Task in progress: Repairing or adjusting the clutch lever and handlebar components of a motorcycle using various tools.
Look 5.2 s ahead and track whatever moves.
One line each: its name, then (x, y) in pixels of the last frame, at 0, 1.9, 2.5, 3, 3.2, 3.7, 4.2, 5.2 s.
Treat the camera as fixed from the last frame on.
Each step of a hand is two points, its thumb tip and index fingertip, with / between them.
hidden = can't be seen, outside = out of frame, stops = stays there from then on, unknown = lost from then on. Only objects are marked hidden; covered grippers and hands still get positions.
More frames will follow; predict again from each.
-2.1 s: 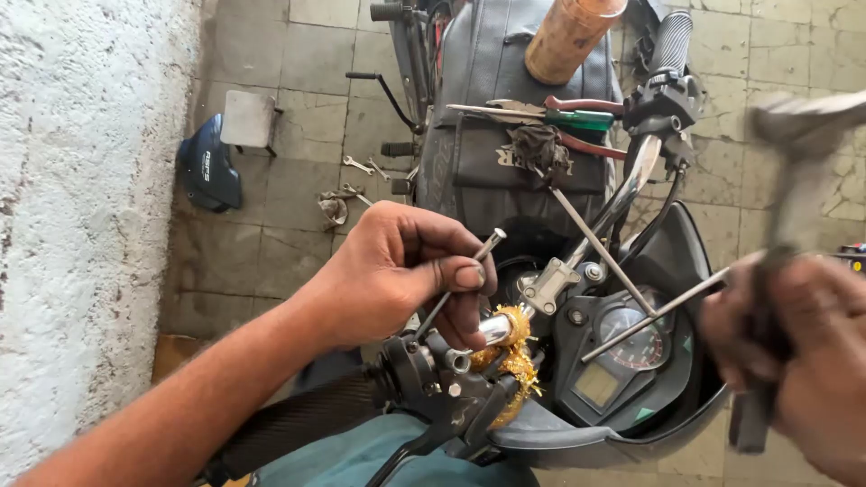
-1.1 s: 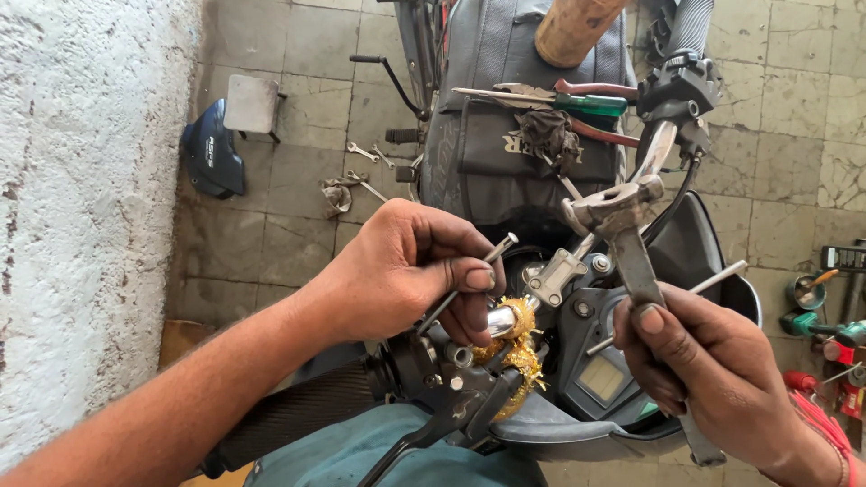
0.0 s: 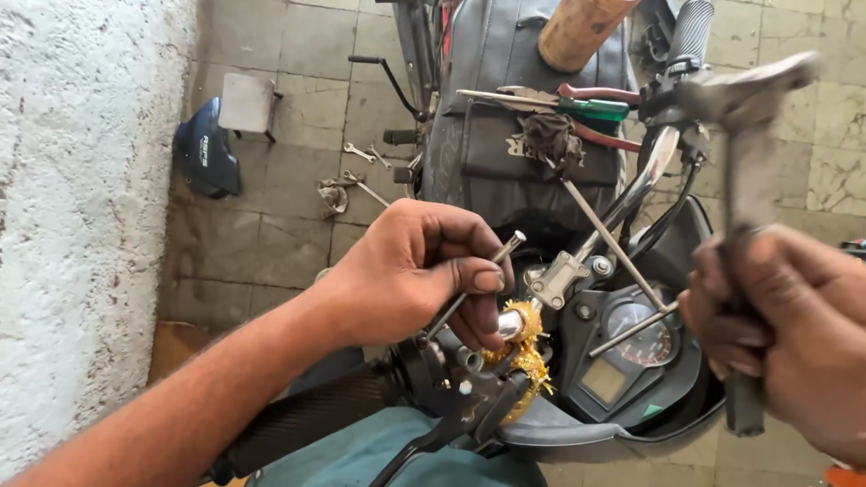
metal hammer: (747, 210) (832, 296) (688, 263) (662, 269) (659, 270) (630, 282) (825, 340) (677, 285)
left hand: (487, 269)/(500, 280) (488, 254)/(495, 263) (497, 268)/(501, 275) (489, 261)/(493, 266) (491, 260)/(496, 266) (496, 271)/(506, 281) (490, 274)/(493, 280) (496, 274)/(502, 283)
right hand: (766, 251)/(726, 295) (863, 278)/(838, 303) (703, 286)/(677, 329) (677, 292)/(653, 328) (669, 291)/(647, 328) (654, 308)/(652, 338) (788, 326)/(820, 340) (690, 317)/(666, 352)

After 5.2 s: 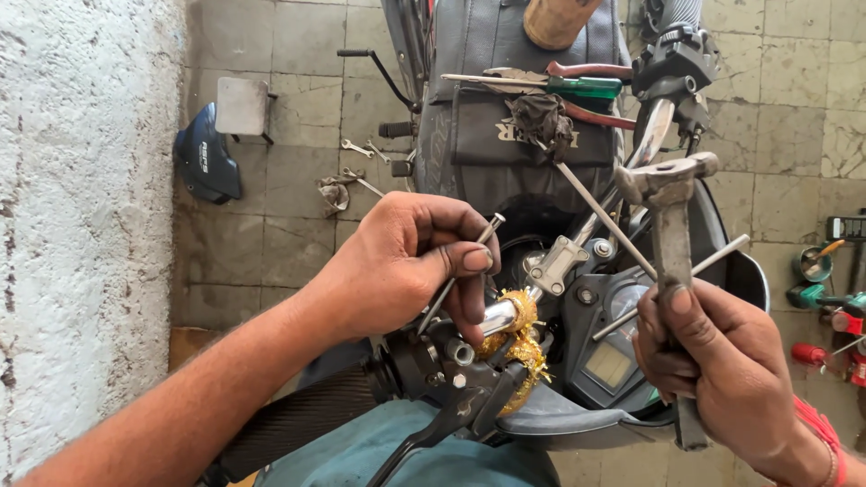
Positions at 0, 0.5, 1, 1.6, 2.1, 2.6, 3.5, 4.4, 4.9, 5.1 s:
metal hammer: (674, 264) (656, 260) (639, 265) (839, 230) (692, 264) (676, 265) (674, 273) (663, 282) stops
long steel nail: (459, 275) (464, 279) (469, 273) (466, 277) (462, 278) (469, 289) (337, 174) (432, 272) stops
left hand: (484, 261)/(491, 270) (490, 263)/(501, 274) (488, 265)/(500, 277) (490, 256)/(497, 268) (489, 257)/(494, 269) (500, 270)/(508, 287) (315, 130)/(339, 143) (441, 250)/(451, 251) stops
right hand: (688, 297)/(664, 333) (672, 291)/(647, 322) (674, 301)/(675, 328) (837, 256)/(799, 293) (704, 288)/(670, 328) (687, 289)/(658, 334) (683, 294)/(655, 337) (672, 300)/(649, 342) stops

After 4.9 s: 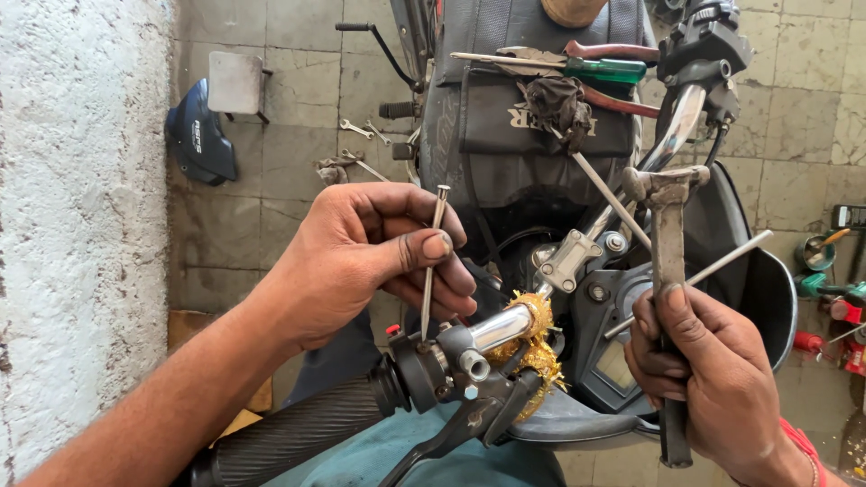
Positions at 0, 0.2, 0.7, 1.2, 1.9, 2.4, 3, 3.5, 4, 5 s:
metal hammer: (668, 275) (668, 274) (628, 185) (568, 243) (674, 168) (622, 179) (587, 169) (562, 186) (563, 171) (565, 140)
long steel nail: (433, 264) (435, 264) (435, 265) (435, 267) (414, 259) (412, 260) (414, 259) (411, 260) (398, 265) (409, 271)
left hand: (444, 239)/(455, 239) (447, 240)/(457, 240) (447, 255)/(458, 257) (445, 259)/(452, 267) (425, 258)/(428, 258) (419, 263)/(425, 262) (421, 260)/(428, 255) (421, 261)/(421, 257) (411, 268)/(414, 269) (415, 276)/(424, 276)
right hand: (679, 292)/(650, 337) (678, 292)/(652, 336) (658, 209)/(650, 260) (738, 104)/(704, 153) (691, 180)/(667, 238) (647, 206)/(637, 251) (615, 195)/(616, 241) (586, 198)/(622, 241) outside (589, 163)/(627, 205)

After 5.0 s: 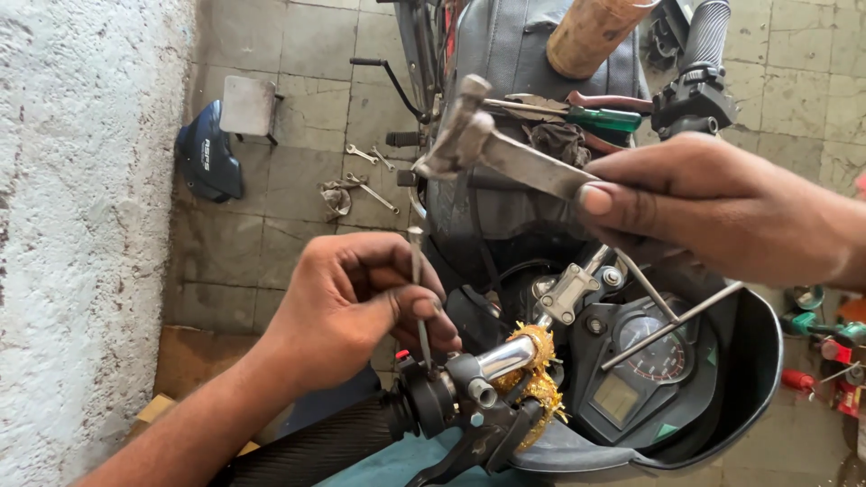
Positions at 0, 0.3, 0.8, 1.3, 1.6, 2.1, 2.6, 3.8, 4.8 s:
metal hammer: (562, 180) (546, 187) (542, 192) (541, 205) (516, 146) (629, 83) (593, 82) (623, 189) (623, 189)
long steel nail: (419, 298) (422, 302) (416, 296) (419, 298) (421, 294) (401, 263) hidden hidden hidden
T-handle socket wrench: (626, 260) (626, 260) (626, 260) (626, 260) (626, 260) (626, 260) (626, 260) (626, 260) (665, 273)
dark greasy rag: (558, 142) (558, 142) (558, 142) (558, 142) (558, 142) (558, 142) (558, 142) (558, 142) (592, 148)
left hand: (425, 302)/(434, 302) (427, 305)/(433, 304) (427, 298)/(427, 299) (426, 302)/(430, 301) (428, 299)/(434, 299) (412, 262)/(415, 262) (566, 72)/(556, 53) (587, 88)/(589, 93) (587, 150)/(600, 134)
right hand: (583, 201)/(619, 239) (564, 209)/(590, 241) (556, 211)/(586, 246) (556, 223)/(599, 246) (578, 138)/(607, 180) (622, 91)/(595, 126) (610, 105)/(600, 77) outside (661, 283)/(688, 292)

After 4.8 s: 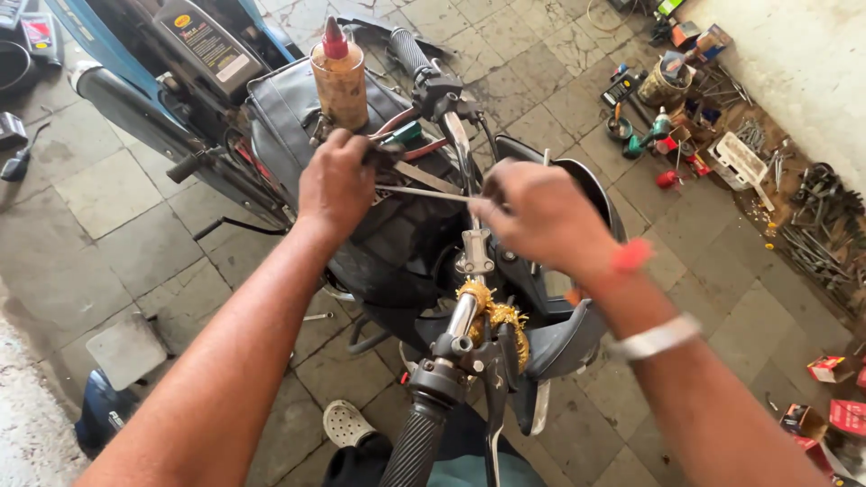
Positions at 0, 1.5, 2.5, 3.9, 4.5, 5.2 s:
T-handle socket wrench: (467, 199) (566, 324) (569, 205) (473, 287) (461, 316) (483, 240)
dark greasy rag: (377, 162) (345, 151) stops
left hand: (373, 167)/(371, 152) (400, 238)/(412, 204) (438, 352)/(441, 332) (402, 349)/(422, 348) (395, 344)/(417, 348) (398, 335)/(416, 355)
right hand: (473, 206)/(493, 197) (690, 398)/(662, 385) (681, 125)/(696, 123) (467, 105)/(540, 107) (302, 420)/(577, 319) unknown

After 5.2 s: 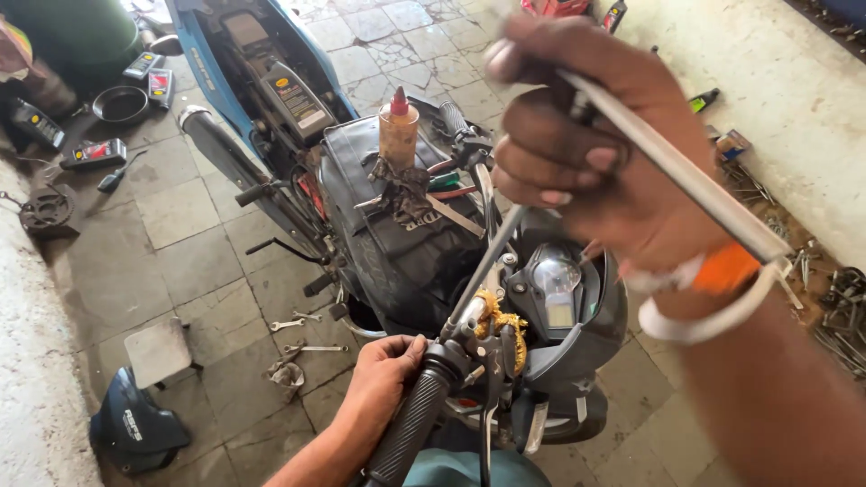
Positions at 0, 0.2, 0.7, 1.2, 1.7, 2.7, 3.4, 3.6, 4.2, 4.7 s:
T-handle socket wrench: (503, 237) (523, 238) (520, 230) (499, 260) (491, 234) (455, 232) (498, 242) (503, 251) (503, 237) (488, 216)
left hand: (423, 336)/(435, 358) (424, 336)/(437, 358) (423, 335)/(436, 357) (421, 332)/(435, 353) (420, 332)/(431, 354) (403, 325)/(416, 345) (401, 317)/(410, 332) (397, 320)/(402, 338) (422, 325)/(427, 349) (422, 322)/(431, 349)
right hand: (537, 40)/(509, 122) outside/(508, 59) (711, 84)/(553, 110) (537, 183)/(550, 134) (501, 189)/(496, 154) (477, 169)/(461, 142) (509, 190)/(497, 151) (525, 180)/(500, 146) (514, 198)/(489, 144) (480, 201)/(479, 146)

